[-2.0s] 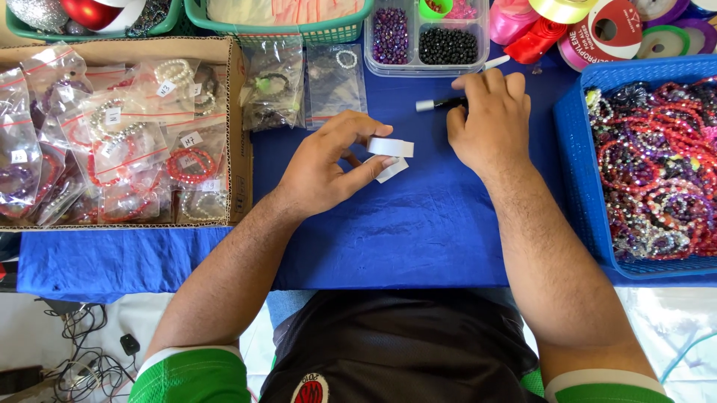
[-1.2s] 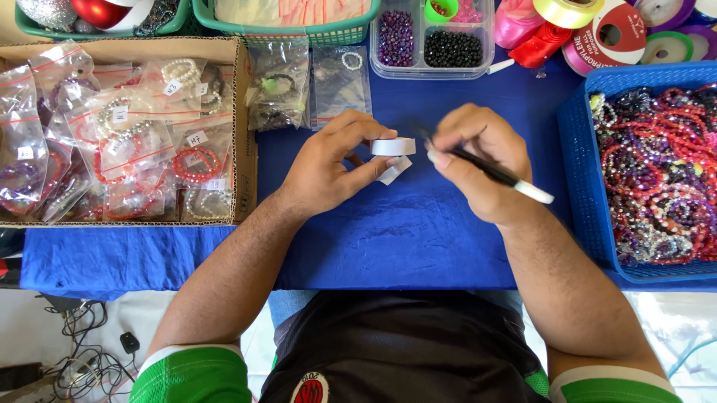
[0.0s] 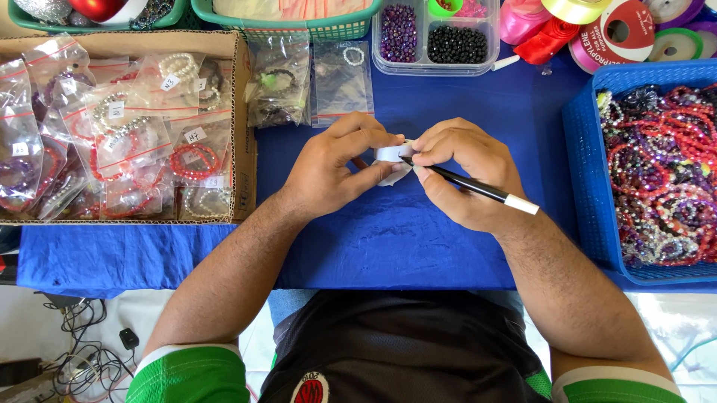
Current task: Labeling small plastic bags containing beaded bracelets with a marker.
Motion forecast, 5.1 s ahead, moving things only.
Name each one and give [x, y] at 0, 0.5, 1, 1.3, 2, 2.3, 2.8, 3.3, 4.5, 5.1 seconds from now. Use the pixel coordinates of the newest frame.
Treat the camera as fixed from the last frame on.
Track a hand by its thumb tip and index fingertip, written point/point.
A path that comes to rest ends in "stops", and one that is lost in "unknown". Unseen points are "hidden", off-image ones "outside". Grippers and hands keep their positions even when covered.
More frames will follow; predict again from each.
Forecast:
white label roll: [391, 153] [391, 155] [391, 153] [392, 149] [391, 152] [392, 151] [395, 145] [392, 138] [392, 132] [396, 133]
black marker with white end: [469, 185] [473, 185] [479, 181] [484, 180] [477, 181] [479, 182] [489, 143] [447, 102] stops
white sticker marked N4: hidden hidden [400, 152] [399, 149] [399, 152] [400, 152] [399, 146] [390, 137] [405, 136] [408, 138]
left hand: [391, 171]/[403, 137] [393, 170]/[404, 137] [392, 171]/[400, 139] [393, 168]/[396, 135] [390, 170]/[395, 137] [391, 171]/[397, 138] [393, 167]/[394, 134] [388, 152]/[385, 127] [393, 161]/[391, 127] [392, 164]/[395, 128]
right hand: [420, 169]/[425, 164] [424, 169]/[431, 165] [429, 164]/[434, 159] [434, 164]/[436, 158] [429, 166]/[433, 159] [428, 164]/[432, 156] [465, 110]/[468, 95] [466, 119]/[470, 88] [416, 135]/[426, 123] [402, 152]/[417, 127]

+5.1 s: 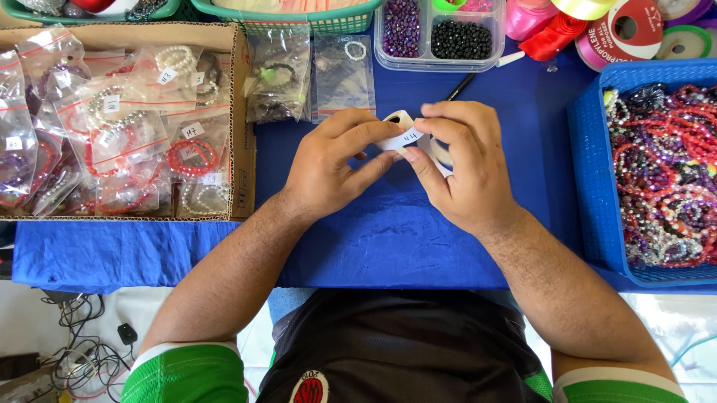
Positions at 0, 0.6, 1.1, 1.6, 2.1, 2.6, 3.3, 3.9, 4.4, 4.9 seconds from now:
white label roll: [398, 131] [396, 135] [391, 134] [391, 116] [391, 106] [392, 116] stops
small bag with white bracelet: [344, 76] [344, 76] [344, 76] [344, 76] [344, 76] [344, 76] [344, 76] [344, 76] [337, 81] [360, 121]
white sticker marked N4: [410, 137] [414, 130] [417, 135] [445, 113] [425, 132] [430, 128] [434, 120] [428, 123] [424, 126] [411, 130]
left hand: [393, 162]/[397, 126] [398, 166]/[402, 129] [393, 159]/[398, 120] [386, 135]/[380, 108] [383, 134]/[374, 105] [383, 136]/[378, 113] [200, 88]/[190, 68] [210, 105]/[182, 80] [338, 127]/[335, 116] [352, 111]/[346, 114]
right hand: [404, 151]/[420, 125] [411, 141]/[426, 137] [412, 146]/[425, 142] [445, 118]/[463, 122] [433, 130]/[442, 121] [431, 133]/[432, 116] [435, 126]/[441, 109] [430, 128]/[436, 110] [427, 134]/[432, 109] [418, 138]/[420, 129]

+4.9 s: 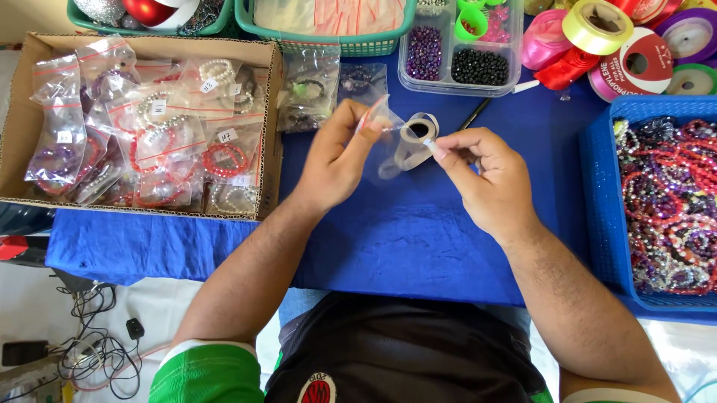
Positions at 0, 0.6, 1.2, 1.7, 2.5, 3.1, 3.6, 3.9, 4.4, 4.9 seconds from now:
white label roll: [417, 134] [417, 134] [417, 134] [417, 134] [417, 134] [417, 134] [429, 141] [434, 152] [433, 173] [431, 159]
black marker with white end: [472, 116] [472, 116] [472, 116] [472, 116] [472, 116] [471, 135] [496, 134] [516, 121] [510, 132] [530, 127]
small bag with white bracelet: [384, 134] [410, 150] [418, 153] [415, 156] [223, 121] [239, 154] stops
white sticker marked N4: [432, 146] [418, 159] [423, 160] [422, 161] [324, 153] [252, 147] stops
left hand: [378, 125]/[372, 128] [397, 148]/[400, 135] [406, 157]/[412, 134] [407, 161]/[405, 137] [210, 133]/[203, 110] [385, 152]/[408, 132] [407, 164]/[409, 147] [410, 173]/[415, 157] [413, 197]/[428, 166] [407, 179]/[419, 147]
right hand: [439, 153]/[440, 145] [434, 164]/[432, 161] [431, 161]/[446, 130] [436, 165]/[450, 131] [451, 150]/[462, 124] [464, 154]/[457, 138] [459, 144]/[472, 137] [472, 137]/[473, 119] [429, 189]/[443, 159] [434, 185]/[459, 155]

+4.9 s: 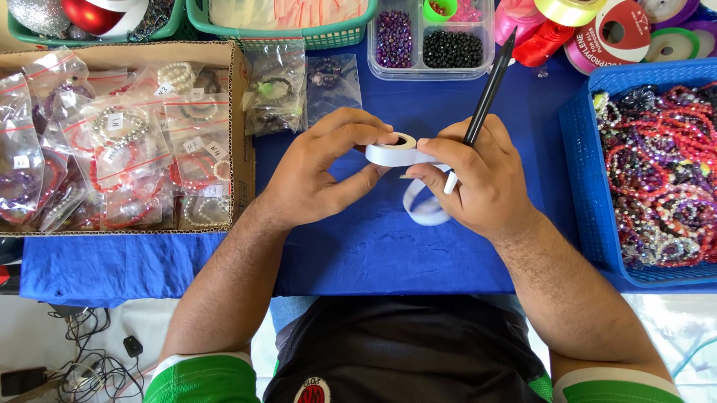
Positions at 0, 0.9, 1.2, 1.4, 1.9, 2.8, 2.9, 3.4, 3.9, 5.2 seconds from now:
black marker with white end: [481, 112] [469, 111] [472, 109] [476, 107] [543, 119] [477, 200] [479, 203] [473, 200] [475, 200] [483, 194]
left hand: [378, 172]/[386, 138] [386, 169]/[398, 135] [387, 169]/[401, 135] [387, 171]/[402, 137] [390, 168]/[401, 132] [389, 172]/[399, 136] [388, 172]/[397, 137] [388, 173]/[400, 141] [388, 173]/[400, 143] [387, 172]/[395, 138]
right hand: [407, 175]/[427, 143] [420, 160]/[437, 148] [425, 159]/[441, 148] [431, 157]/[445, 145] [563, 136]/[574, 71] [431, 177]/[433, 165] [430, 177]/[436, 169] [424, 173]/[432, 167] [427, 174]/[435, 169] [436, 170]/[440, 162]

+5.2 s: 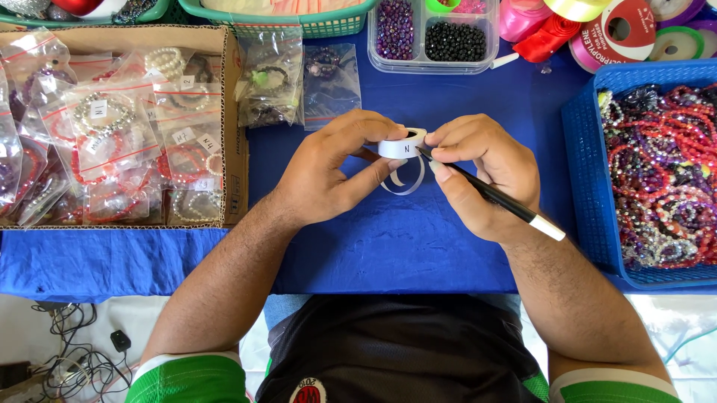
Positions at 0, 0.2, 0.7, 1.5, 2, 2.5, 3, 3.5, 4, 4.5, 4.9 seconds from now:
white label roll: [401, 144] [402, 145] [403, 146] [400, 134] [388, 125] [398, 131] [400, 134] [400, 148] [399, 138] [396, 138] [391, 122]
black marker with white end: [492, 194] [489, 193] [492, 193] [527, 169] [469, 123] [471, 88] stops
white sticker marked N5: [407, 149] [408, 150] [409, 150] [408, 136] [398, 123] [408, 134] [409, 137] [410, 148] [417, 138] [418, 133] [414, 137]
left hand: [388, 167]/[397, 133] [388, 168]/[399, 133] [388, 168]/[400, 134] [389, 156]/[394, 126] [381, 144]/[388, 111] [387, 154]/[394, 122] [387, 161]/[397, 123] [387, 170]/[401, 132] [396, 166]/[400, 123] [398, 165]/[402, 121] [394, 146]/[394, 107]
right hand: [438, 166]/[443, 158] [436, 166]/[443, 158] [439, 168]/[443, 160] [487, 107]/[489, 103] [497, 126]/[501, 87] [402, 151]/[423, 116] [403, 149]/[421, 127] [404, 163]/[430, 135] [416, 145]/[429, 126] [414, 139]/[430, 134] [416, 144]/[434, 137]

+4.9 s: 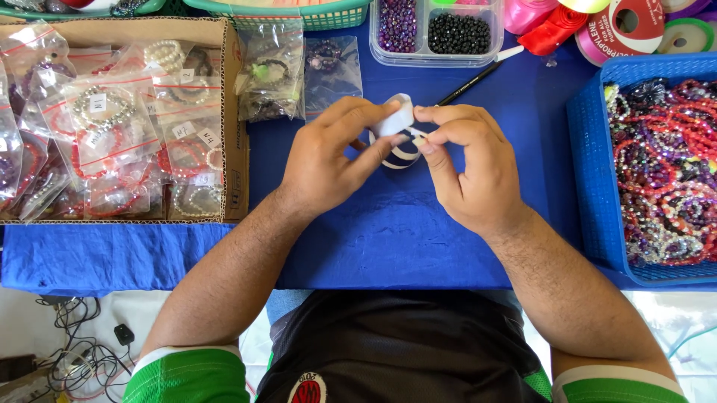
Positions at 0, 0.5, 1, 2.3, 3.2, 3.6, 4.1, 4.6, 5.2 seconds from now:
white label roll: [393, 118] [410, 101] [393, 88] [409, 94] stops
small bag with dark purple bracelet: [333, 74] [333, 74] [333, 74] [333, 74] [358, 115] [397, 143] [402, 142] [410, 149] [399, 149]
white sticker marked N5: [417, 133] [462, 68] [438, 62] [460, 44] [417, 106] [398, 148] [399, 151] [406, 150] [399, 149]
left hand: [396, 143]/[397, 103] [399, 125]/[403, 96] [387, 113]/[374, 86] [375, 123]/[368, 77] [327, 77]/[343, 88] [381, 152]/[381, 114] [382, 158]/[389, 117] [393, 161]/[392, 115] [386, 160]/[386, 112]
right hand: [419, 141]/[437, 133] [443, 109]/[473, 82] [411, 137]/[445, 79] [450, 110]/[460, 61] [422, 136]/[434, 118] [410, 151]/[415, 144] [408, 151]/[423, 136] [418, 144]/[428, 118] [422, 145]/[431, 106]

